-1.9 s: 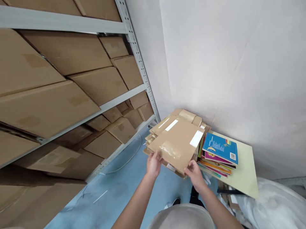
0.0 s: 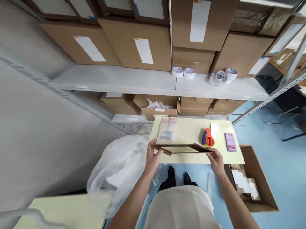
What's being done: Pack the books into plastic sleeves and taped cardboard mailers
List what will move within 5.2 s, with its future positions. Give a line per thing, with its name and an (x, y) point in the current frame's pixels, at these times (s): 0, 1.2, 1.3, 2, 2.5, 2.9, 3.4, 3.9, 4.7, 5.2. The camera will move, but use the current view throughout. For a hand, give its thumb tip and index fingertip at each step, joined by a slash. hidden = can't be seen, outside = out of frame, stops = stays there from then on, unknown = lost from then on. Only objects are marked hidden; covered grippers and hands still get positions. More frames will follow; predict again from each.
small cardboard mailer box: (183, 149) (191, 139) (191, 139) (189, 141) (189, 143) (188, 142) (188, 141) (189, 139) (189, 131) (195, 145)
left hand: (162, 149)/(156, 140) (177, 137)/(174, 133) (179, 140)/(177, 135) (177, 141)/(175, 138) (176, 141)/(170, 133) (176, 142)/(177, 135) (179, 144)/(178, 135) (189, 148)/(185, 135) (191, 140)/(186, 128) (192, 154)/(194, 138)
right hand: (207, 153)/(207, 149) (204, 148)/(208, 139) (203, 150)/(205, 140) (203, 142)/(201, 143) (202, 133)/(199, 134) (202, 137)/(200, 137) (199, 148)/(200, 139) (207, 142)/(205, 141) (214, 141)/(214, 134) (210, 128)/(210, 133)

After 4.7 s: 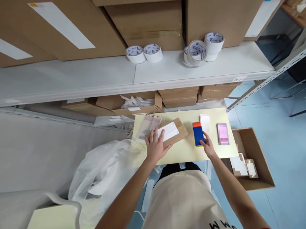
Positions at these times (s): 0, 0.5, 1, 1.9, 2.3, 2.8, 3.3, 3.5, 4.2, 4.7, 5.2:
small cardboard mailer box: (167, 134) (172, 153) (160, 163) (160, 163) (163, 159) (162, 159) (161, 154) (161, 153) (167, 151) (168, 152) (175, 154)
orange and blue tape dispenser: (198, 134) (171, 151) (164, 159) (163, 160) (165, 158) (167, 156) (195, 147) (194, 144) (200, 145) (205, 139) (207, 144)
left hand: (171, 144)/(164, 130) (172, 162)/(173, 143) (160, 146)/(164, 146) (154, 145)/(154, 144) (156, 149)/(157, 139) (166, 163)/(167, 134) (157, 162)/(158, 137) (170, 161)/(166, 136) (187, 159)/(189, 144) (190, 151)/(189, 134) (177, 147)/(173, 136)
right hand: (200, 140)/(202, 131) (183, 137)/(187, 140) (176, 144)/(184, 145) (174, 147)/(179, 148) (175, 146)/(181, 148) (176, 144)/(180, 146) (199, 139)/(201, 142) (197, 137)/(199, 141) (196, 143)/(203, 140) (207, 143)/(207, 140) (203, 152)/(203, 142)

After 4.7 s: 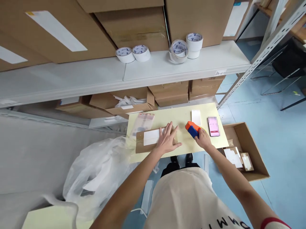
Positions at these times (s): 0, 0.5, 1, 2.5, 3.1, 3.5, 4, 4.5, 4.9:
small cardboard mailer box: (155, 139) (161, 140) (152, 142) (151, 143) (152, 144) (155, 145) (158, 135) (160, 132) (156, 134)
orange and blue tape dispenser: (193, 130) (197, 136) (197, 140) stops
left hand: (179, 142)/(178, 126) (167, 139)/(162, 129) (140, 150)/(140, 142) (142, 139)/(144, 138) (149, 144)/(146, 143) (157, 153)/(145, 137) (160, 150)/(147, 134) (162, 148)/(148, 133) (151, 155)/(145, 139)
right hand: (197, 134)/(197, 132) (195, 144)/(194, 135) (171, 144)/(175, 132) (179, 138)/(180, 133) (175, 142)/(180, 143) (174, 149)/(180, 135) (175, 128)/(176, 119) (175, 125)/(179, 117) (147, 147)/(147, 138)

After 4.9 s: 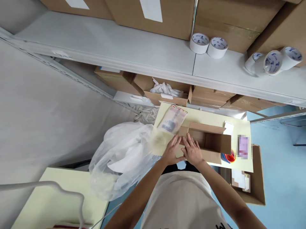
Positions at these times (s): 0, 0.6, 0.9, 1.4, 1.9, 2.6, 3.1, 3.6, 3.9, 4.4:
small cardboard mailer box: (204, 142) (200, 141) (201, 142) (206, 144) (207, 148) (204, 146) (204, 142) (208, 144) (206, 140) (197, 139)
book in a translucent plastic sleeve: (172, 120) (175, 120) (172, 119) (184, 119) (205, 135) (198, 136) (199, 136) (196, 133) stops
left hand: (184, 157)/(180, 138) (169, 124)/(167, 121) (166, 125)/(165, 122) (172, 128)/(169, 123) (199, 137)/(200, 133) (193, 138)/(197, 134) (197, 139)/(198, 128) (190, 156)/(186, 135) (187, 149)/(188, 141) (181, 136)/(177, 130)
right hand: (183, 148)/(183, 138) (183, 146)/(183, 137) (183, 146)/(183, 136) (210, 150)/(222, 141) (211, 150)/(224, 140) (210, 150)/(219, 137) (209, 149)/(218, 136) (217, 152)/(218, 138) (214, 154)/(210, 142) (209, 137)/(217, 124)

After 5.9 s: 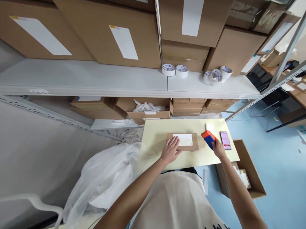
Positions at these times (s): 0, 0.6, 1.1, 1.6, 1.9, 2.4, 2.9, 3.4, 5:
small cardboard mailer box: (183, 142) (180, 145) (178, 145) (178, 145) (178, 145) (178, 143) (184, 139) (188, 137) (186, 142)
orange and blue tape dispenser: (210, 140) (191, 137) (193, 138) (194, 140) (194, 140) (193, 140) (208, 141) (206, 143) hidden
left hand: (181, 150)/(181, 138) (180, 143)/(180, 137) (182, 137)/(181, 139) (167, 139)/(166, 142) (167, 140)/(163, 136) (181, 154)/(173, 132) (180, 152)/(177, 131) (201, 154)/(197, 135) (196, 150)/(197, 141)
right hand: (213, 141)/(213, 141) (191, 129)/(198, 136) (192, 131)/(200, 138) (192, 135)/(198, 140) (192, 135)/(198, 140) (192, 135)/(198, 139) (206, 136)/(211, 140) (208, 138)/(211, 142) unknown

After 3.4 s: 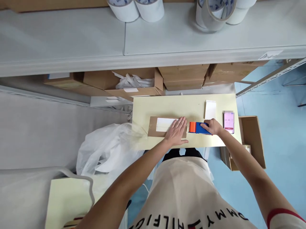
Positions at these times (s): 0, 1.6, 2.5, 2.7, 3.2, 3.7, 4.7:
small cardboard mailer box: (167, 127) (168, 132) (168, 130) (167, 130) (161, 136) (160, 133) (170, 125)
orange and blue tape dispenser: (200, 128) hidden (209, 131) (209, 131) (209, 131) (209, 131) (206, 133)
left hand: (189, 142)/(188, 121) (185, 136)/(188, 126) (154, 132)/(151, 126) (154, 132)/(152, 125) (151, 135)/(151, 125) unknown

